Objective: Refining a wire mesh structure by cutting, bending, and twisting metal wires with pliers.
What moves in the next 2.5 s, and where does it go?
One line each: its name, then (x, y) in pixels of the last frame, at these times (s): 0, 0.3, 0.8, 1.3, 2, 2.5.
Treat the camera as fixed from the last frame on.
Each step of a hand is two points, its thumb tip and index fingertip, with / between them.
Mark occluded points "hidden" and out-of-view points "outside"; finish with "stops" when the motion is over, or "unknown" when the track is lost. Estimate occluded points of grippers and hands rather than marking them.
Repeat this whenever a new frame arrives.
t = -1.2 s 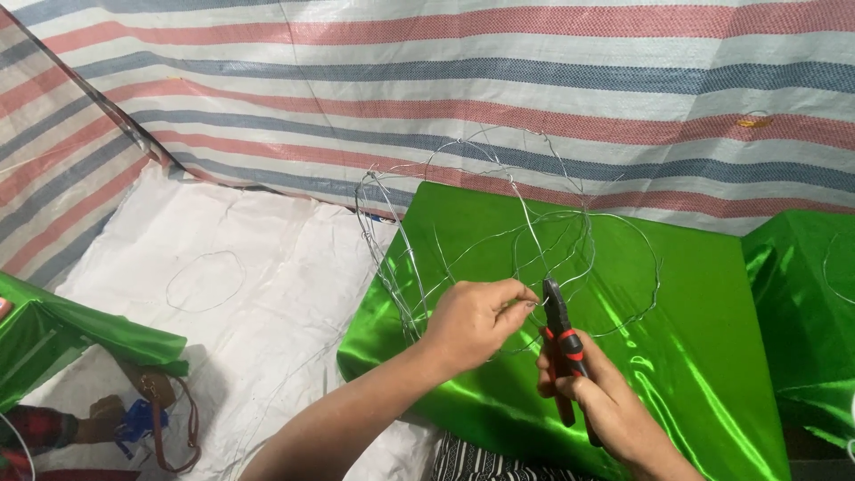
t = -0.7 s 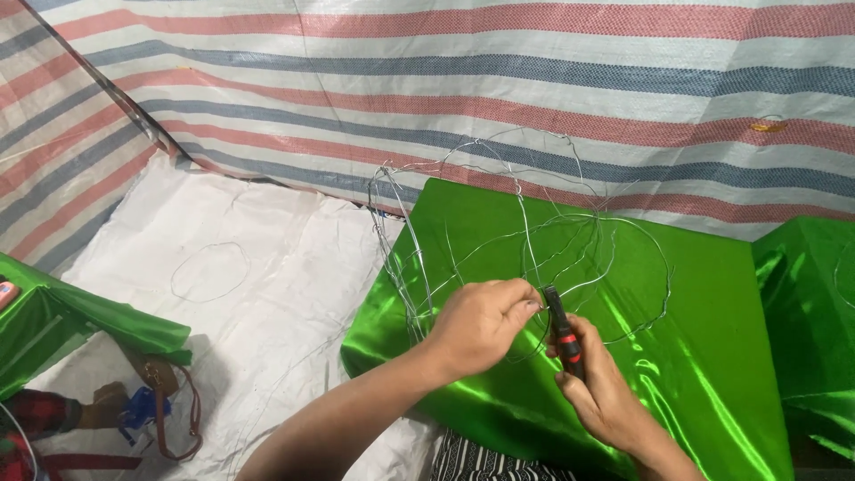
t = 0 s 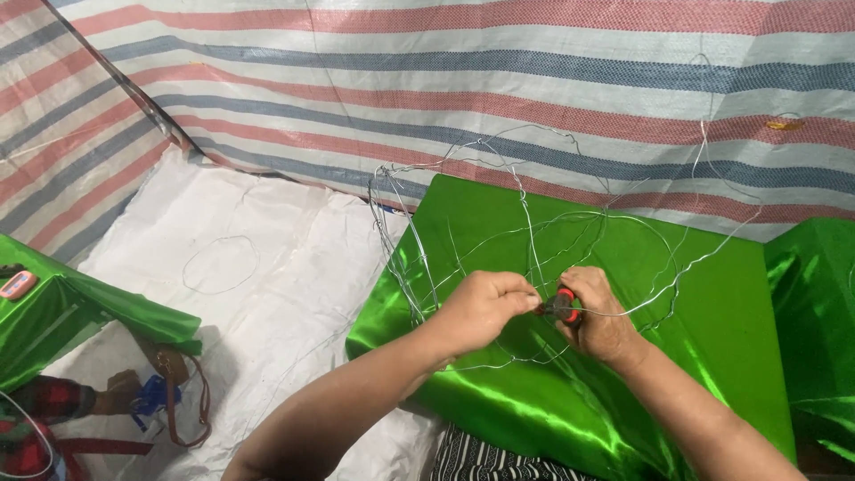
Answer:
red and black pliers: (566, 306) (555, 283) (556, 356) (571, 388) (578, 382) (576, 371)
silver wire mesh frame: (518, 247) (517, 242) (508, 234) (497, 250) (500, 250) (482, 253)
left hand: (526, 298)/(536, 305) (517, 275)/(523, 284) (520, 267)/(519, 274) (548, 304)/(547, 313) (575, 322)/(567, 336) (565, 318)/(568, 326)
right hand: (555, 314)/(564, 281) (552, 286)/(557, 261) (552, 397)/(539, 342) (564, 440)/(542, 384) (558, 417)/(551, 396) (557, 407)/(566, 351)

